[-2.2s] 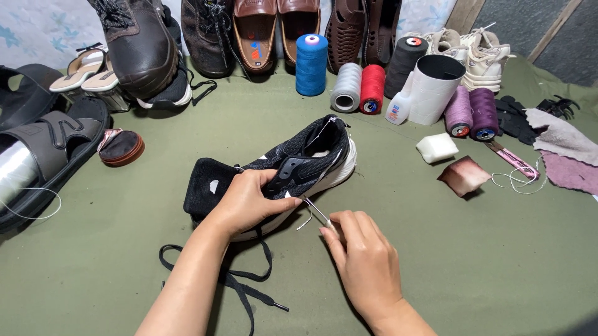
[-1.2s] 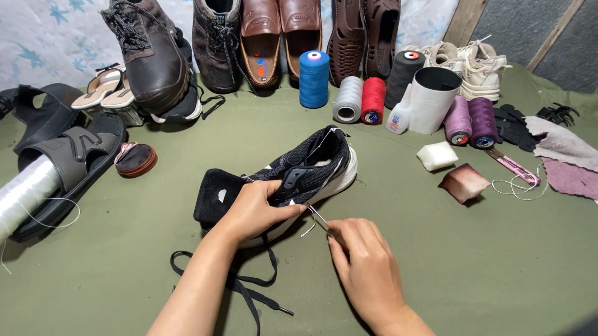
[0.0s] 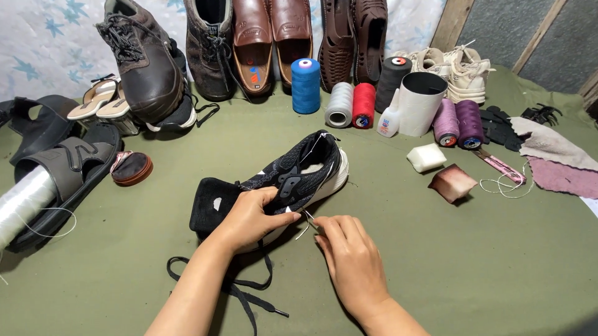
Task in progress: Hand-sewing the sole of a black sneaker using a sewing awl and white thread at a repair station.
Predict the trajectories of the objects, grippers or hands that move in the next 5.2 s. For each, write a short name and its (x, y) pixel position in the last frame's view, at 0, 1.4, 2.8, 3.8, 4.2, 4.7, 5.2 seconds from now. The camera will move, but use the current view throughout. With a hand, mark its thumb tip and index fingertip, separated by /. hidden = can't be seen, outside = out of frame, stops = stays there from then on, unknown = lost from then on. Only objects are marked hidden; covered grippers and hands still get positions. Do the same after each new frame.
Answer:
black sneaker with white sole: (282, 190) (270, 193) (257, 208) (263, 204) (265, 201) (271, 197) (271, 194)
sewing awl with wooden handle: (319, 230) hidden hidden (301, 244) (310, 237) (305, 231) (311, 232)
white stitching thread: (304, 230) (304, 230) (304, 230) (304, 230) (304, 230) (287, 236) (291, 229)
left hand: (297, 216)/(287, 216) (268, 218)/(279, 223) (259, 235)/(261, 229) (263, 218)/(251, 245) (276, 235)/(268, 224) (285, 221)/(276, 213) (285, 215)/(272, 211)
right hand: (320, 237)/(317, 224) (321, 239)/(314, 223) (313, 254)/(300, 240) (303, 247)/(302, 215) (307, 243)/(309, 201) (308, 241)/(304, 217) (316, 244)/(310, 226)

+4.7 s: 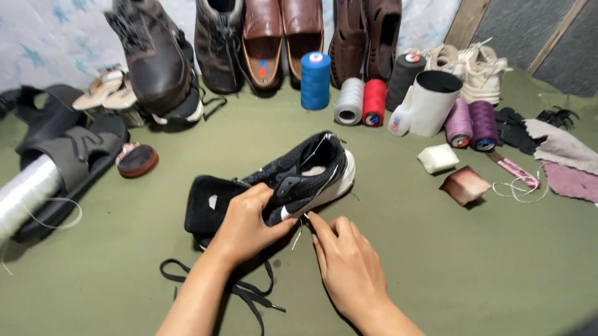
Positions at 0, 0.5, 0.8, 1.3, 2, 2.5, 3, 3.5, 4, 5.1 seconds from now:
sewing awl with wooden handle: (312, 230) (318, 231) (320, 232) (319, 234) (325, 232) stops
right hand: (316, 239)/(312, 215) (323, 243)/(317, 225) (324, 244)/(319, 225) stops

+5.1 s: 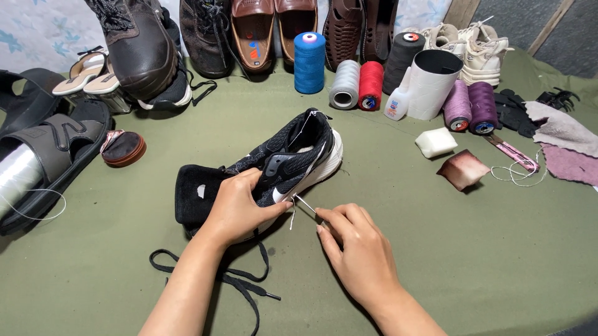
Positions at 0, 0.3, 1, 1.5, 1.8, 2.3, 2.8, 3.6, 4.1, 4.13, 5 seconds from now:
black sneaker with white sole: (271, 176) (271, 176) (270, 176) (270, 176) (271, 176) (275, 188) (287, 200) (285, 208) stops
sewing awl with wooden handle: (320, 219) (320, 219) (320, 220) (319, 219) (319, 218) (361, 227) (374, 232) (354, 245) (347, 240) stops
white stitching thread: (292, 217) (292, 217) (292, 217) (292, 217) (292, 217) (293, 218) (314, 229) (306, 237) stops
left hand: (288, 203)/(274, 195) (288, 204)/(274, 195) (288, 203)/(274, 194) (289, 203)/(274, 194) (288, 203)/(274, 194) (286, 207)/(272, 200) (300, 209)/(290, 205) (294, 219)/(292, 213) stops
right hand: (322, 229)/(318, 214) (321, 229)/(318, 215) (321, 228)/(317, 215) (320, 228)/(316, 215) (321, 228)/(317, 213) (358, 232)/(351, 217) (368, 235)/(348, 209) (355, 255)/(328, 230) (346, 246)/(325, 224) (346, 245)/(325, 224) (348, 247)/(329, 230)

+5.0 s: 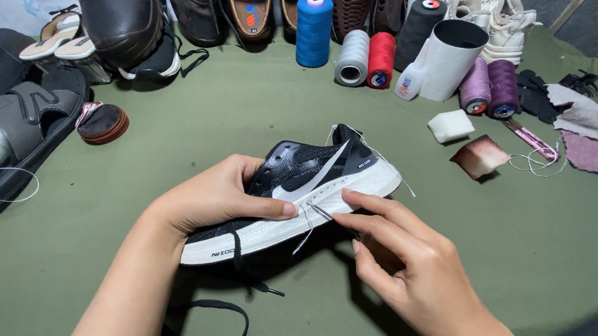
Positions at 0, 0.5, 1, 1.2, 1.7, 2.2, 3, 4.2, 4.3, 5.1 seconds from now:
sewing awl with wooden handle: (361, 237) (357, 238) (348, 236) (348, 236) (348, 236) (355, 240) (354, 240) (361, 253) (359, 250) (357, 246)
white stitching thread: (307, 230) (308, 231) (308, 232) (308, 231) (307, 229) (310, 234) (310, 233) (315, 236) (325, 220) (320, 212)
left hand: (295, 212)/(298, 200) (295, 214)/(298, 202) (296, 214)/(299, 203) (295, 214)/(295, 203) (294, 212)/(296, 202) (295, 216)/(299, 205) (298, 219)/(293, 211) (298, 223)/(298, 213) stops
right hand: (358, 244)/(337, 225) (354, 244)/(333, 222) (346, 241)/(331, 220) (347, 240)/(331, 219) (346, 239)/(331, 218) (350, 241)/(336, 220) (346, 235)/(313, 205) (348, 247)/(322, 225) (349, 245)/(323, 221) (341, 247)/(335, 233)

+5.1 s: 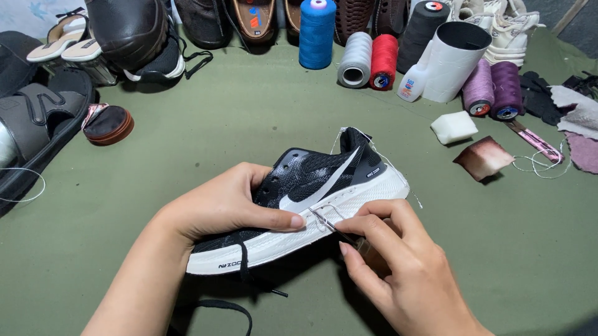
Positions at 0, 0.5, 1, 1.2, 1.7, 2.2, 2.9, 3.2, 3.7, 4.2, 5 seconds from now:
sewing awl with wooden handle: (361, 246) (365, 252) (370, 257) (370, 257) (376, 260) (399, 245) (441, 212) (436, 207) (447, 199) (450, 220) (450, 220)
left hand: (302, 224)/(303, 212) (301, 223)/(302, 209) (300, 223)/(299, 209) (301, 223)/(300, 210) (298, 219)/(299, 204) (298, 217)/(300, 202) (299, 215)/(298, 202) (298, 214)/(296, 201) (299, 214)/(299, 199) (299, 215)/(294, 203) (302, 220)/(305, 205)
right hand: (345, 248)/(340, 233) (349, 249)/(341, 236) (353, 252)/(345, 237) (354, 253)/(344, 237) (357, 254)/(348, 237) (380, 237)/(372, 220) (428, 212)/(431, 190) (425, 210)/(427, 193) (431, 200)/(425, 185) (385, 194)/(386, 171) (325, 225)/(331, 208)

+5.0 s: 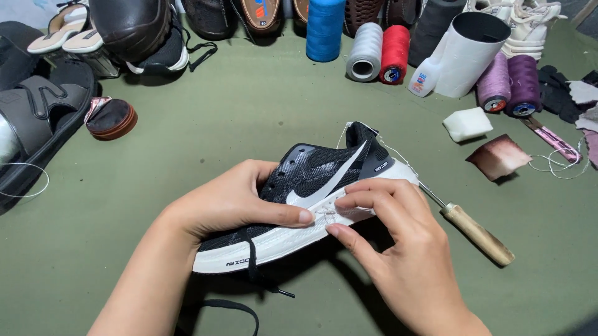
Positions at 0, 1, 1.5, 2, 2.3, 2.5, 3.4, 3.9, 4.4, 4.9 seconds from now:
black sneaker with white sole: (299, 200) (299, 217) (304, 224) (307, 248) (287, 184) stops
white stitching thread: (330, 211) (339, 232) (346, 235) (352, 273) (324, 209) stops
left hand: (310, 220)/(312, 204) (299, 165)/(274, 199) (292, 176)/(287, 181) (303, 237)/(311, 239) (285, 170)/(286, 169) (283, 169)/(282, 166) (287, 192)/(279, 200) (286, 189)/(290, 193) (289, 176)/(290, 176) (285, 173)/(287, 174)
right hand: (334, 226)/(340, 208) (352, 230)/(360, 229) (361, 226)/(369, 229) (374, 255)/(380, 258) (335, 222)/(337, 199) (331, 216)/(339, 193) (334, 214)/(339, 217) (336, 215)/(344, 222) stops

